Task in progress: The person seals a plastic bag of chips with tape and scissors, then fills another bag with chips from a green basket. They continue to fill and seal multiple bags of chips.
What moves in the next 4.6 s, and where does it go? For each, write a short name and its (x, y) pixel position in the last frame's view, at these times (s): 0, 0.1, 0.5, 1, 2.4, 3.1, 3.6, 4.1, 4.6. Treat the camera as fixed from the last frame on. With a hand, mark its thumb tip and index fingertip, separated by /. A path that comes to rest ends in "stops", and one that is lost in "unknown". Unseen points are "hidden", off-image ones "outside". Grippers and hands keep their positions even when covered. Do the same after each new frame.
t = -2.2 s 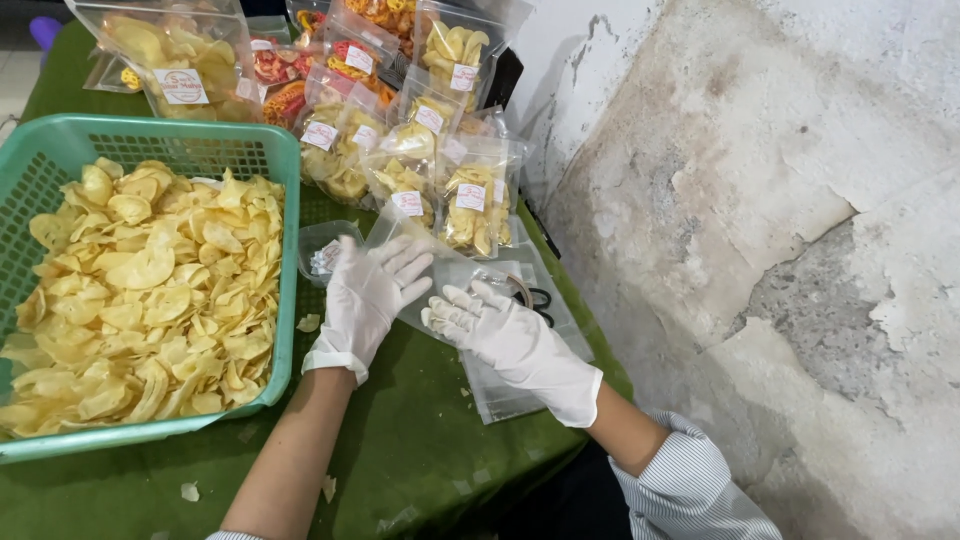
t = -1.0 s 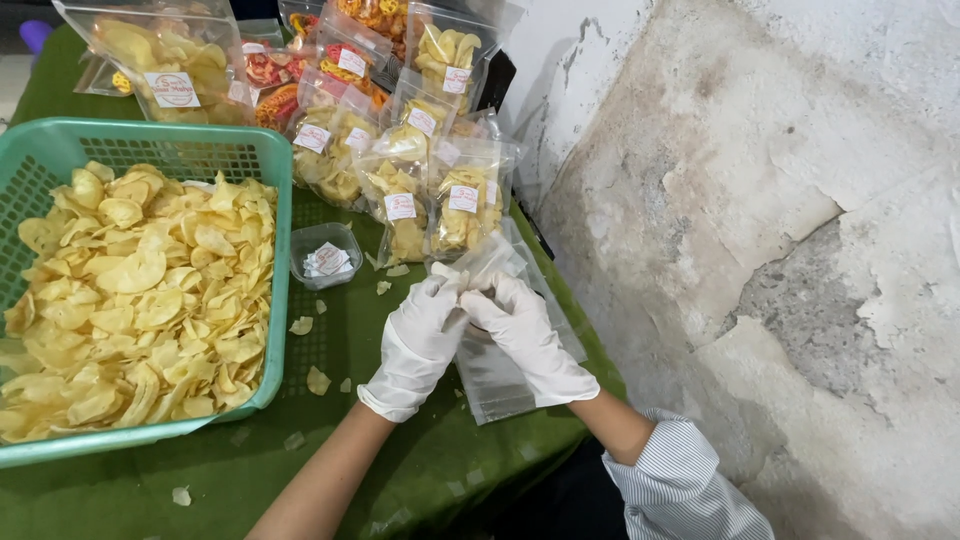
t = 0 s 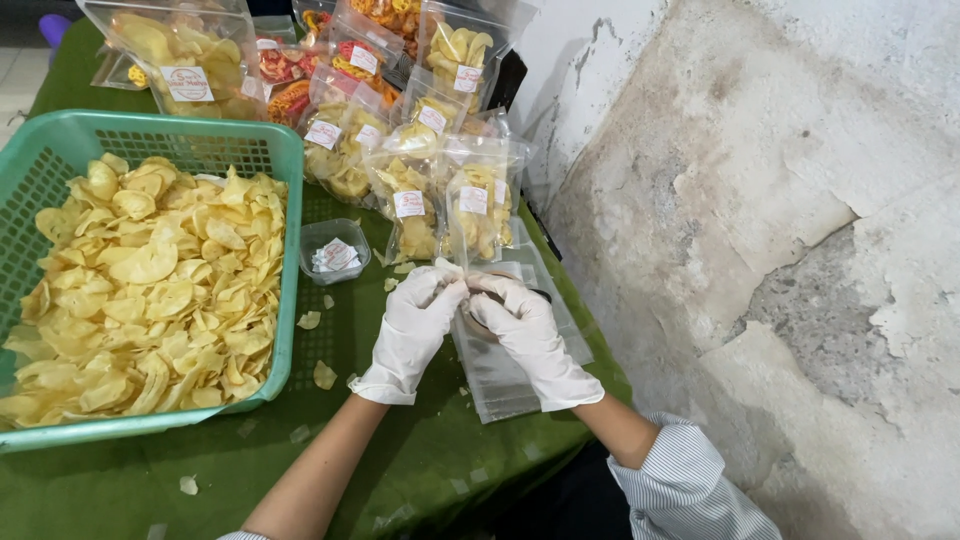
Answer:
clear plastic zip bag: (474, 247) (473, 247) (470, 245) (473, 247) (467, 264) (468, 289) (506, 296) (519, 299) (539, 298)
left hand: (465, 290)/(468, 291) (461, 287)/(469, 288) (462, 292)/(470, 284) (469, 307)/(475, 304) (455, 287)/(457, 275) (467, 315)/(451, 273) (490, 345)/(486, 258) (486, 319)/(471, 251) (454, 307)/(454, 251)
right hand: (470, 301)/(468, 281) (469, 301)/(468, 280) (467, 304)/(471, 283) (459, 307)/(464, 292) (472, 304)/(463, 277) (470, 301)/(478, 283) (499, 283)/(492, 252) (488, 297)/(486, 258) (512, 282)/(517, 262)

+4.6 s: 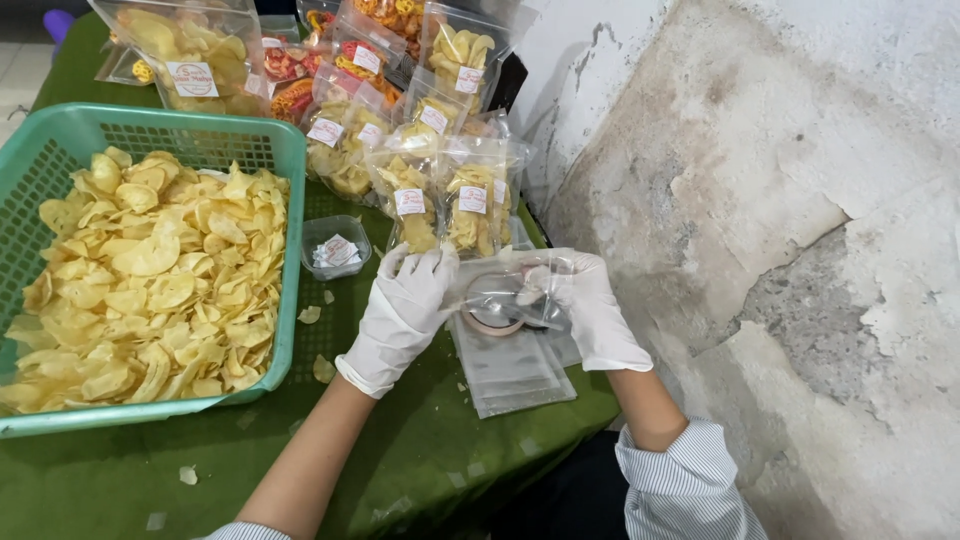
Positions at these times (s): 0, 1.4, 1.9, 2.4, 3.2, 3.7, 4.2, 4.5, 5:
clear plastic zip bag: (537, 295) (452, 267) (447, 285) (434, 305) (426, 309) (436, 303) (433, 307) (433, 296) (431, 290)
left hand: (452, 305)/(453, 248) (459, 270)/(421, 244) (444, 248)/(442, 241) (435, 231)/(435, 228) (428, 227)/(418, 216) (446, 225)/(444, 224) (458, 209)/(454, 188) (428, 206)/(424, 181) (212, 264)/(189, 273)
right hand: (510, 279)/(516, 260) (471, 217)/(452, 201) (507, 255)/(444, 219) (484, 264)/(441, 239) (416, 253)/(406, 241) (452, 210)/(420, 212) (431, 232)/(415, 218) (458, 223)/(428, 210) (457, 229)/(405, 210)

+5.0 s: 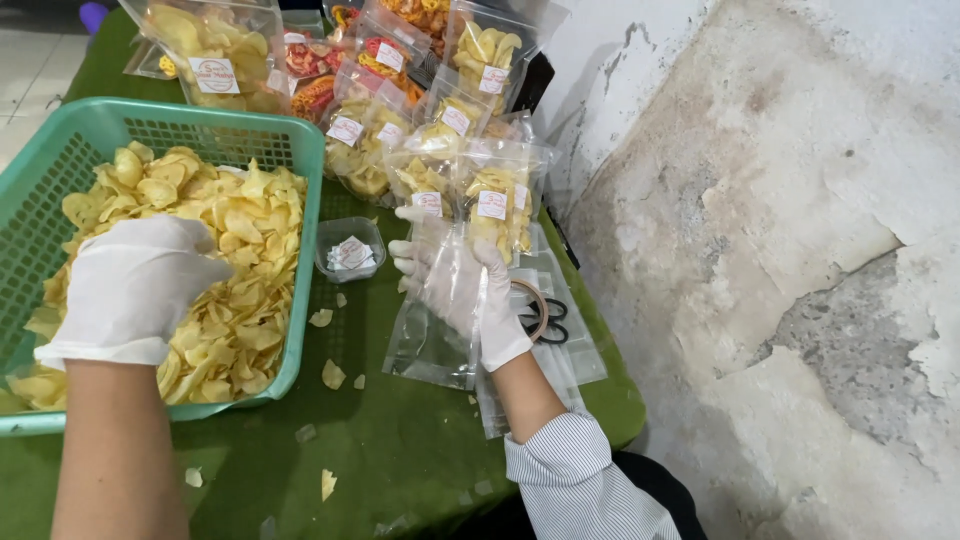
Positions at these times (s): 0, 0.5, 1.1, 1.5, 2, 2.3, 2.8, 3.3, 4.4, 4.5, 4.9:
small pinch of yellow chips: hidden hidden hidden hidden (225, 250) (224, 250) (273, 188) (416, 216) (426, 353) stops
left hand: (219, 270)/(197, 278) (209, 318)/(187, 317) (197, 319)/(197, 306) (204, 309)/(205, 296) (231, 258)/(226, 249) (220, 262)/(225, 257) (279, 205)/(293, 200) (419, 216)/(427, 201) (83, 224)/(94, 222) (66, 247)/(82, 228) (153, 262)/(185, 244)
right hand: (470, 243)/(418, 220) (469, 236)/(416, 220) (470, 235)/(409, 222) (470, 233)/(409, 218) (469, 233)/(410, 220) (469, 234)/(411, 222) (465, 241)/(407, 222) (456, 250)/(424, 228) (491, 224)/(443, 197) stops

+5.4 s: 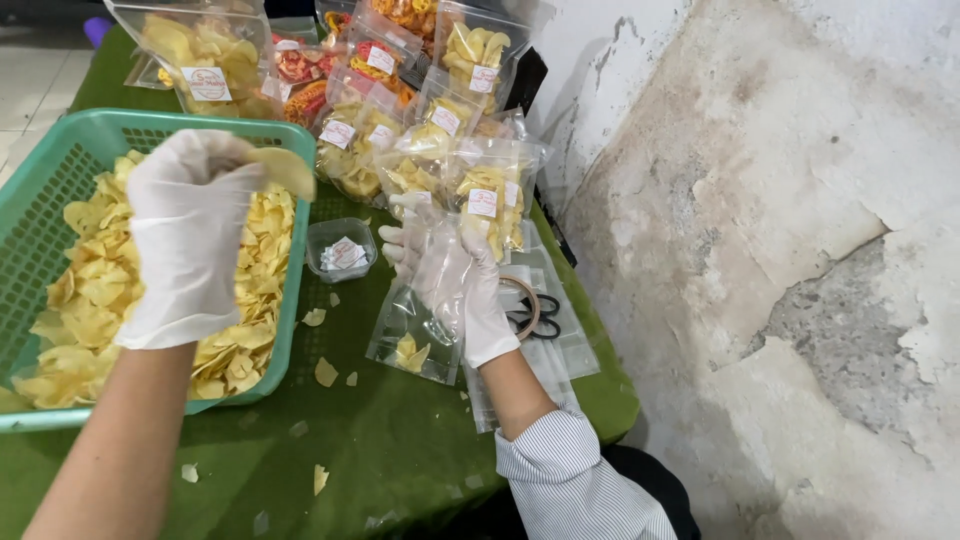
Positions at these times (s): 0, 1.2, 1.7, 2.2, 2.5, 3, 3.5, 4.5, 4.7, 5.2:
clear plastic zip bag: (426, 297) (425, 296) (423, 299) (424, 299) (425, 298) (425, 299) (426, 299) (413, 303) stops
large yellow chip: (283, 170) (418, 321) (418, 324) (419, 324) (419, 322) (417, 324) (418, 323) (408, 330) stops
handful of yellow chips: hidden hidden hidden hidden hidden hidden (233, 284) (250, 198) (319, 175) (350, 180)
left hand: (264, 174)/(261, 153) (319, 195)/(325, 194) (152, 258)/(99, 306) (202, 252)/(196, 249) (203, 323)/(173, 318) (230, 364)/(222, 306) (214, 310)/(241, 282) (264, 207)/(251, 167) (336, 180)/(311, 141) (372, 180)/(327, 152)
right hand: (465, 224)/(414, 204) (466, 224)/(415, 202) (463, 223)/(405, 209) (466, 224)/(413, 207) (466, 224)/(415, 204) (462, 221)/(415, 204) (464, 220)/(413, 203) (444, 230)/(389, 211) (445, 232)/(394, 213) (434, 237)/(401, 215)

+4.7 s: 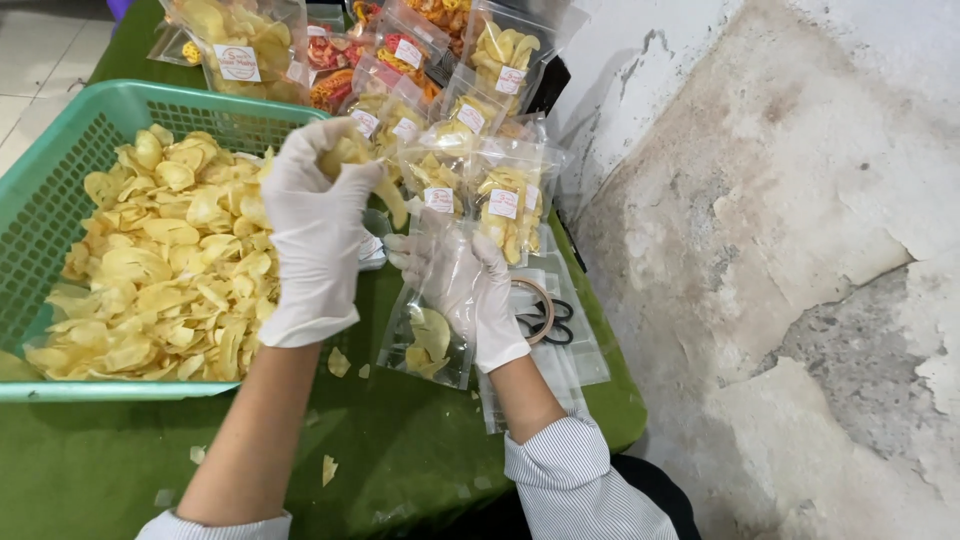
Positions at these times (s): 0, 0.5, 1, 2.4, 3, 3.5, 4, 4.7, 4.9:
clear plastic zip bag: (435, 303) (431, 305) (431, 306) (441, 288) (436, 276) stops
handful of yellow chips: (360, 165) (389, 172) (424, 189) (446, 247) (446, 240) stops
left hand: (375, 171)/(355, 130) (410, 174)/(369, 143) (441, 188)/(423, 157) (447, 213)/(446, 224) (444, 190)/(431, 207) (445, 183)/(426, 210) (447, 193)/(420, 216) (459, 200)/(443, 211) (453, 201)/(434, 212)
right hand: (474, 231)/(421, 209) (462, 236)/(428, 212) (462, 244)/(432, 221) (468, 234)/(416, 229) (400, 313)/(394, 260) (416, 289)/(415, 243) (420, 283)/(427, 260) (423, 279)/(427, 269) (421, 283)/(421, 269)

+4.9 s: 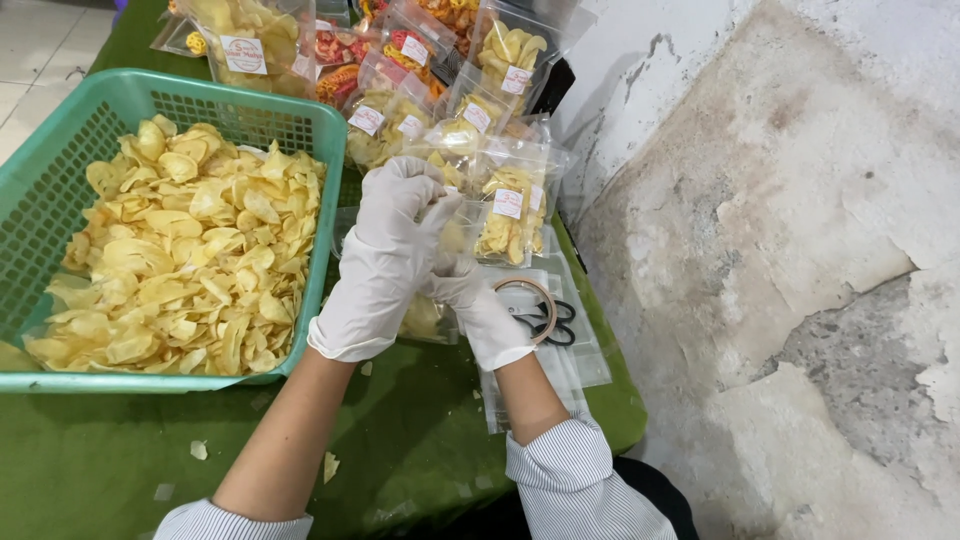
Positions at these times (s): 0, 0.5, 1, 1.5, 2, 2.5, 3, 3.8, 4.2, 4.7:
handful of yellow chips: (451, 234) (449, 238) (443, 325) (447, 321) (448, 322) (448, 322) (449, 322) (438, 330) stops
small handful of yellow chips: hidden hidden hidden hidden hidden hidden (262, 276) (398, 173) (431, 185) (431, 195)
left hand: (462, 199)/(443, 210) (450, 190)/(439, 207) (467, 210)/(456, 226) (440, 187)/(432, 195) (251, 297)/(263, 260) (269, 323)/(258, 303) (252, 282)/(240, 291) (410, 177)/(401, 156) (432, 195)/(430, 177) (420, 189)/(423, 181)
right hand: (424, 281)/(425, 267) (474, 224)/(436, 228) (506, 226)/(445, 214) (514, 216)/(438, 204) (513, 224)/(389, 236) (510, 226)/(390, 238) (514, 224)/(390, 239) (487, 232)/(401, 240) (474, 233)/(435, 239) (481, 237)/(415, 242)

